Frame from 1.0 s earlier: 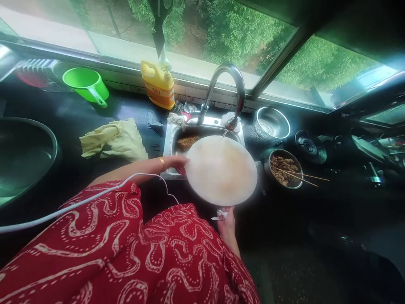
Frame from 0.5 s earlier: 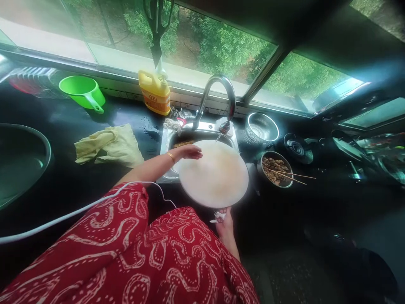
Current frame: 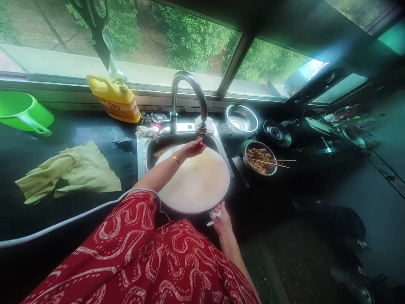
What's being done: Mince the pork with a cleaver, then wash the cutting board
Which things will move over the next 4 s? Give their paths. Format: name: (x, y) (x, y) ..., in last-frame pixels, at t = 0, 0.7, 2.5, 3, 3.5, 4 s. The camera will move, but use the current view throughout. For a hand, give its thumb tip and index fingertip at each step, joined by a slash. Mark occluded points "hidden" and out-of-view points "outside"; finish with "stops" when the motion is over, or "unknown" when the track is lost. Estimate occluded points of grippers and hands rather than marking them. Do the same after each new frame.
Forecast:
round white cutting board: (192, 179) (193, 183) (195, 178) (191, 166) (190, 164) (193, 163)
yellow-brown scrubbing sponge: (162, 151) (162, 151) (205, 161) (184, 149) (209, 160) (208, 157)
crumpled white tissue: (214, 217) (220, 220) (220, 212) (209, 195) (211, 193) (213, 192)
left hand: (202, 138)/(204, 145) (209, 181)/(211, 169) (199, 163)/(203, 159) (181, 150)/(181, 148) (202, 162)/(206, 160) (204, 159)/(207, 158)
right hand: (222, 199)/(219, 208) (226, 202)/(224, 213) (226, 193)/(223, 204) (216, 178)/(213, 187) stops

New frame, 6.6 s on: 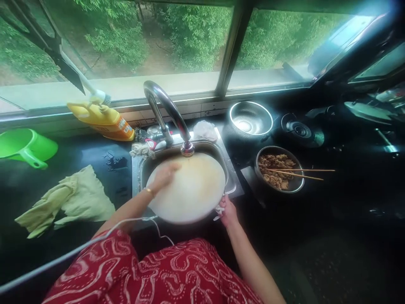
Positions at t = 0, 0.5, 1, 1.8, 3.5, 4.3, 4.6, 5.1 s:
round white cutting board: (186, 187) (185, 186) (185, 186) (186, 186) (186, 186) (187, 203) stops
yellow-brown scrubbing sponge: (175, 166) (188, 165) (200, 164) (205, 162) (207, 176) (181, 157) (227, 192) (228, 190)
crumpled white tissue: (220, 211) (219, 209) (219, 211) (216, 216) (211, 222) (218, 252) (218, 262) (219, 261)
right hand: (225, 190)/(222, 200) (225, 190)/(222, 200) (226, 191)/(223, 200) (223, 196)/(220, 206) (219, 200)/(215, 211) (227, 227)/(222, 239) (229, 238)/(222, 249) (229, 236)/(223, 248)

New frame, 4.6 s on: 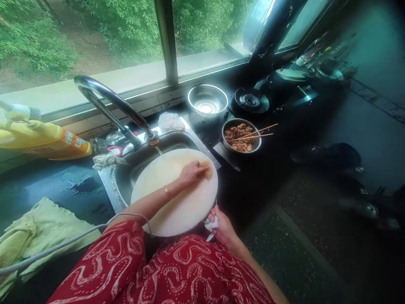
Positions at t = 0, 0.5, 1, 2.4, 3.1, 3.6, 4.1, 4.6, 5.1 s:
round white cutting board: (175, 193) (174, 192) (177, 194) (166, 180) (162, 181) (164, 181) (178, 203) (191, 200) (194, 199)
yellow-brown scrubbing sponge: (206, 170) (207, 168) (168, 157) (149, 158) (171, 165) (191, 172) (154, 160) (226, 191) (186, 185)
crumpled white tissue: (211, 225) (213, 224) (216, 225) (197, 203) (198, 200) (200, 199) (221, 228) (233, 232) (235, 229)
left hand: (203, 173)/(205, 168) (200, 169)/(206, 164) (165, 160)/(166, 156) (143, 160)/(144, 159) unknown
right hand: (215, 203)/(213, 215) (215, 202)/(213, 214) (218, 204)/(217, 214) (198, 184)/(199, 194) (200, 182)/(200, 192) (202, 182)/(202, 191) (224, 208)/(225, 218) (235, 214)/(236, 224) (238, 210)/(239, 221)

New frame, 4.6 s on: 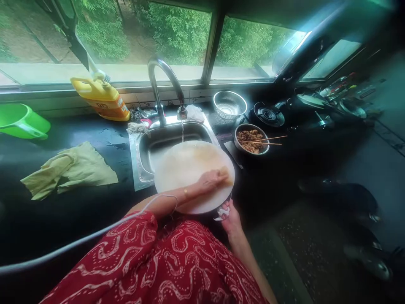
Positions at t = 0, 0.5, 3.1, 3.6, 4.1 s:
yellow-brown scrubbing sponge: (227, 177) (195, 161) (198, 141) (157, 153) hidden
crumpled white tissue: (223, 212) (227, 209) hidden (216, 217) (219, 217)
left hand: (218, 181)/(223, 173) (192, 167)/(196, 161) (199, 142)/(196, 146) (155, 145)/(152, 143) (180, 143)/(178, 134)

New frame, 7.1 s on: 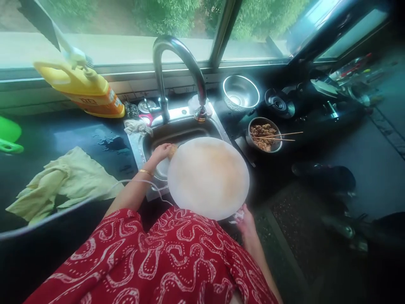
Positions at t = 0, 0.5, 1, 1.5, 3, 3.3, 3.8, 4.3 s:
round white cutting board: (208, 178) (188, 159) stops
steel cleaver: (244, 149) (244, 149) (244, 149) (244, 149) (187, 147) (197, 161) (202, 158) (196, 163)
crumpled white tissue: (239, 216) (216, 187) (243, 173) hidden hidden hidden hidden hidden
left hand: (171, 147)/(172, 148) (161, 151)/(160, 151) (166, 162)/(165, 157) (175, 170)/(171, 166) (179, 154)/(178, 150) (188, 166)/(187, 163) (194, 164)/(194, 159) (186, 167)/(186, 163)
right hand: (242, 201)/(240, 210) (221, 173)/(219, 180) (246, 168)/(244, 168) (258, 173)/(258, 171) (203, 149)/(206, 148) (213, 158)/(217, 156) (218, 157)/(222, 155) (211, 159)/(214, 157)

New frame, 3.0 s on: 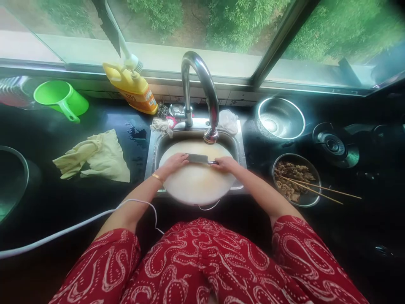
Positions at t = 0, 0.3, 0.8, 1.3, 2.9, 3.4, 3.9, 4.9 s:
steel cleaver: (200, 159) (203, 178) (210, 176) (200, 180) (218, 149) (213, 201) (214, 154) (201, 157)
left hand: (187, 163)/(189, 159) (189, 180)/(190, 176) (197, 180)/(199, 175) (186, 181)/(189, 176) (212, 149)/(213, 147) (203, 203)/(208, 196) (207, 151)/(209, 150) (179, 121)/(183, 115)
right hand: (212, 168)/(218, 167) (218, 182)/(224, 182) (225, 183)/(231, 182) (216, 182)/(221, 180) (228, 156)/(235, 158) (236, 212)/(244, 211) (226, 162)/(233, 164) (217, 167)/(226, 167)

